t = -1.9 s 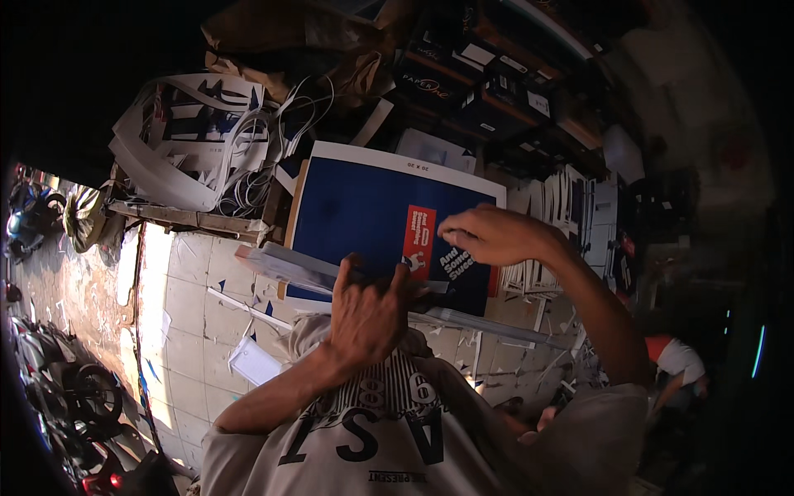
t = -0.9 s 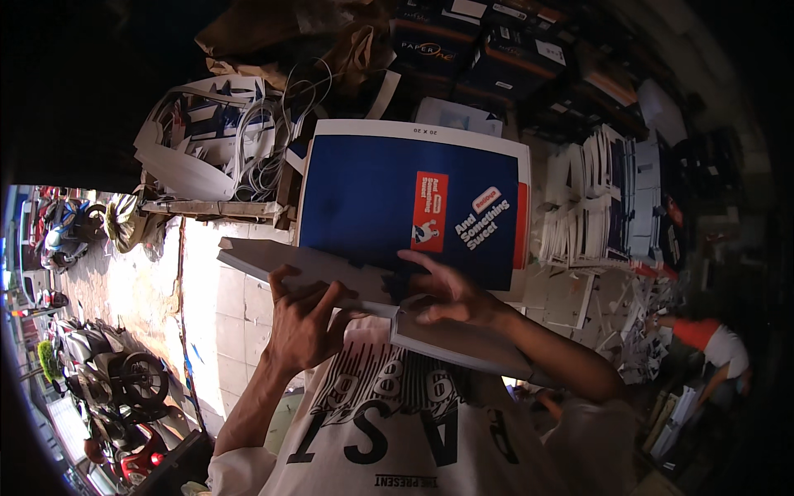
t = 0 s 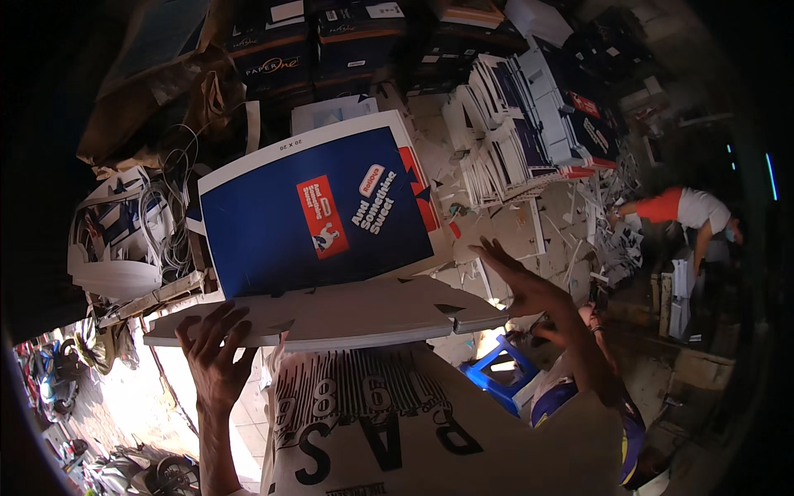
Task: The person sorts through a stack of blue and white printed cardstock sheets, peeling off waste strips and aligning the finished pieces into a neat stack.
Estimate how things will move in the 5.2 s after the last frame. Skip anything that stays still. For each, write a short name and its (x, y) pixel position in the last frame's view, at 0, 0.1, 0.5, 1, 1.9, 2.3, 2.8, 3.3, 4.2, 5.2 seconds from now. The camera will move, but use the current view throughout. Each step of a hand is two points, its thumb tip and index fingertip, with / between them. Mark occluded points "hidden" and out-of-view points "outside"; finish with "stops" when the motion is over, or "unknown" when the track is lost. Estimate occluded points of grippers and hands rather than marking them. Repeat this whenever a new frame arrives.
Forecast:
bundle of blue die-cut box blanks: (341, 316) (485, 296) (444, 234) (402, 237) (635, 26) (664, 79) (612, 94) (587, 92) (582, 84) (582, 84)
left hand: (249, 336)/(242, 325) (243, 321)/(239, 314) (250, 260)/(231, 254) (314, 230)/(304, 208) unknown
right hand: (490, 311)/(472, 243) (454, 311)/(446, 278) (457, 227)/(455, 218) (415, 226)/(427, 192) (515, 206)/(488, 170) (639, 138)/(640, 138) (582, 142)/(584, 146) (571, 155)/(565, 164) (419, 192)/(428, 191) (393, 183)/(412, 189)

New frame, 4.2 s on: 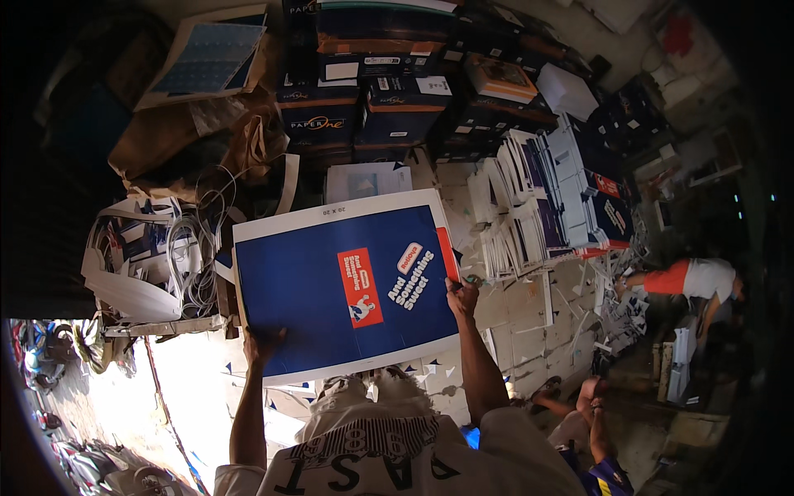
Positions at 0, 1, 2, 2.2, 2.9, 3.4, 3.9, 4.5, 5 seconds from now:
batch of blue printed sheets with white borders: (347, 285) (344, 278) (347, 281) (349, 275) (331, 300) (351, 291) (348, 265) (373, 286) (429, 216)
left hand: (285, 332)/(253, 322) (276, 334)/(237, 318) (283, 336)/(242, 318) (282, 337)/(242, 316) (242, 320)/(221, 304) (254, 263)/(240, 271) (162, 306)/(154, 295) (304, 285)/(248, 203) (347, 256)/(319, 196)
right hand: (443, 277)/(451, 275) (423, 269)/(438, 274) (435, 261)/(456, 253) (430, 265)/(452, 263) (404, 288)/(414, 285) (421, 250)/(439, 258) (492, 278)/(502, 270) (483, 290)/(484, 270) (429, 293)/(439, 284)

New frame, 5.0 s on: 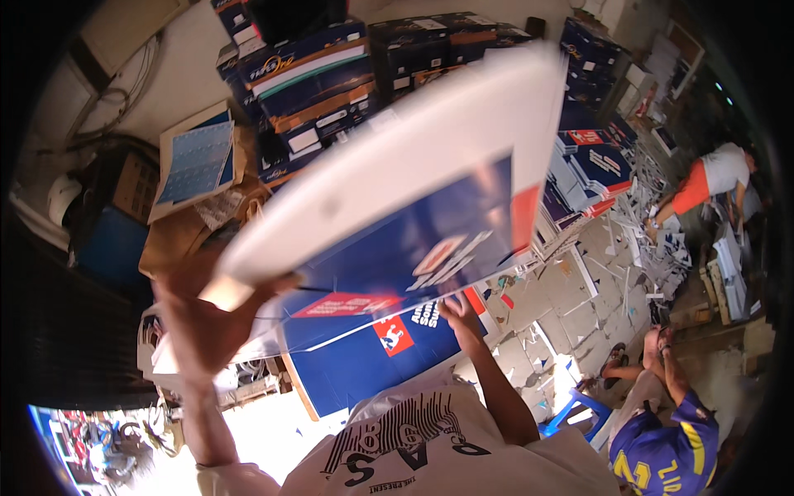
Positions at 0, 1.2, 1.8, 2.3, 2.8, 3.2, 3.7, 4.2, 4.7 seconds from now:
batch of blue printed sheets with white borders: (391, 236) (332, 226) (335, 234) (346, 243) (331, 249) (310, 230) (316, 235) (283, 289) (292, 289)
left hand: (292, 276)/(266, 246) (233, 303)/(217, 296) (139, 322)/(129, 294) (376, 188)/(372, 161) (382, 145)/(350, 138) (406, 304)/(380, 276) (400, 232)/(387, 180) (221, 247)/(213, 219) (205, 249)/(154, 206)
right hand: (440, 303)/(452, 293) (435, 235)/(445, 220) (491, 210)/(473, 160) (476, 189)/(465, 175) (468, 187)/(453, 202) (428, 178)/(426, 210) (451, 243)/(487, 193) (348, 243)/(382, 201) (360, 213)/(392, 185)

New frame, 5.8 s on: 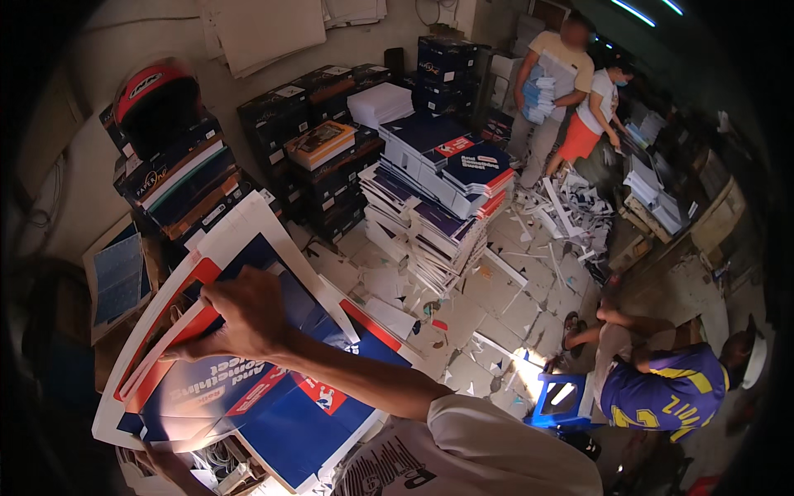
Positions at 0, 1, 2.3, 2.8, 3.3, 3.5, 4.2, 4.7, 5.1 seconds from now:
batch of blue printed sheets with white borders: (223, 347) (255, 327) (236, 301) (236, 309) (308, 346) (304, 347) (281, 335) (291, 322) (295, 325)
left hand: (140, 437)/(131, 428) outside (244, 280)/(204, 283) (299, 327)/(284, 355) (374, 356)/(376, 378) (382, 366)/(389, 378) (341, 353)/(328, 357) (344, 341)/(341, 341) (359, 337)/(351, 345)
right hand: (173, 362)/(208, 314) (254, 269)/(232, 222) (242, 237)/(208, 248) (172, 260)/(172, 268) (267, 317)/(245, 307) (272, 326)/(247, 311) (269, 383)/(252, 360) (297, 368)/(284, 369) (275, 395)/(270, 395)

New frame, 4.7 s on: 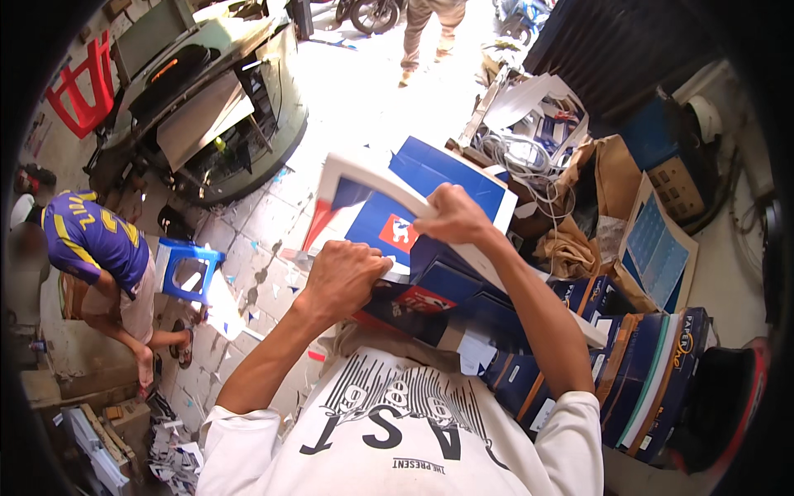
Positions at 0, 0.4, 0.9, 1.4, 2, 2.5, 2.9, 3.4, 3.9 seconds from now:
batch of blue printed sheets with white borders: (440, 279) (435, 279) (447, 275) (448, 280) (451, 280) (451, 290) (459, 300) (440, 297) (391, 257)
left hand: (370, 273)/(374, 271) (356, 284)/(363, 272) (420, 278)/(426, 252) (426, 273)/(435, 256) (429, 281)/(433, 273) (430, 307)/(423, 288) (435, 320)/(438, 290) (422, 318)/(431, 305) (410, 300)/(418, 285)
right hand: (417, 228)/(433, 225) (434, 194)/(439, 193) (428, 227)/(458, 242) (437, 223)/(470, 246) (444, 221)/(472, 234) (465, 227)/(471, 215) (446, 287)/(443, 286) (484, 217)/(497, 196) (554, 319)/(564, 298)

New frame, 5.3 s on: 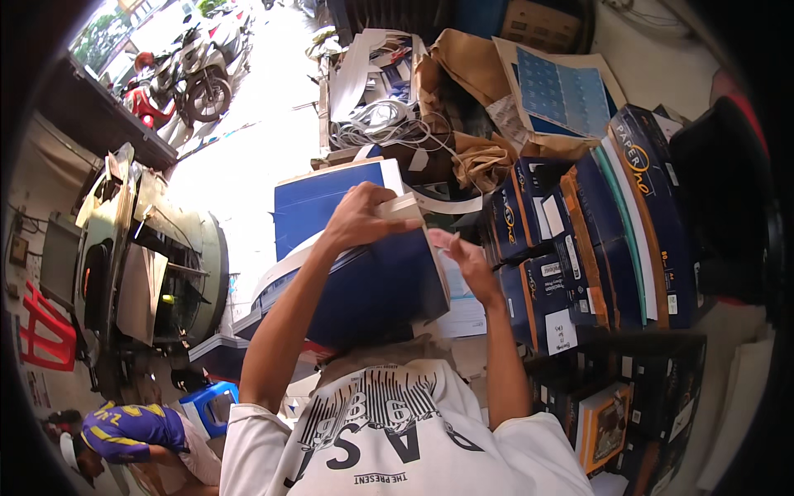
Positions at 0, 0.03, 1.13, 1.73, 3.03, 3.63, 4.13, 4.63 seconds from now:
batch of blue printed sheets with white borders: (354, 285) (355, 283) (344, 285) (352, 283) (323, 288) (321, 295) (322, 297) (306, 300)
left hand: (416, 228)/(396, 209) (412, 226)/(393, 209) (384, 255)/(370, 229) (408, 250)/(388, 235) (386, 187)/(369, 209) (374, 211)/(358, 229) (394, 212)/(373, 215) (357, 191)/(342, 206)
right hand: (439, 246)/(433, 235) (436, 254)/(430, 244) (435, 254)/(452, 220) (412, 234)/(416, 222) (377, 239)/(399, 229) (376, 247)/(387, 228) (381, 249)/(392, 231) (377, 248)/(391, 247)

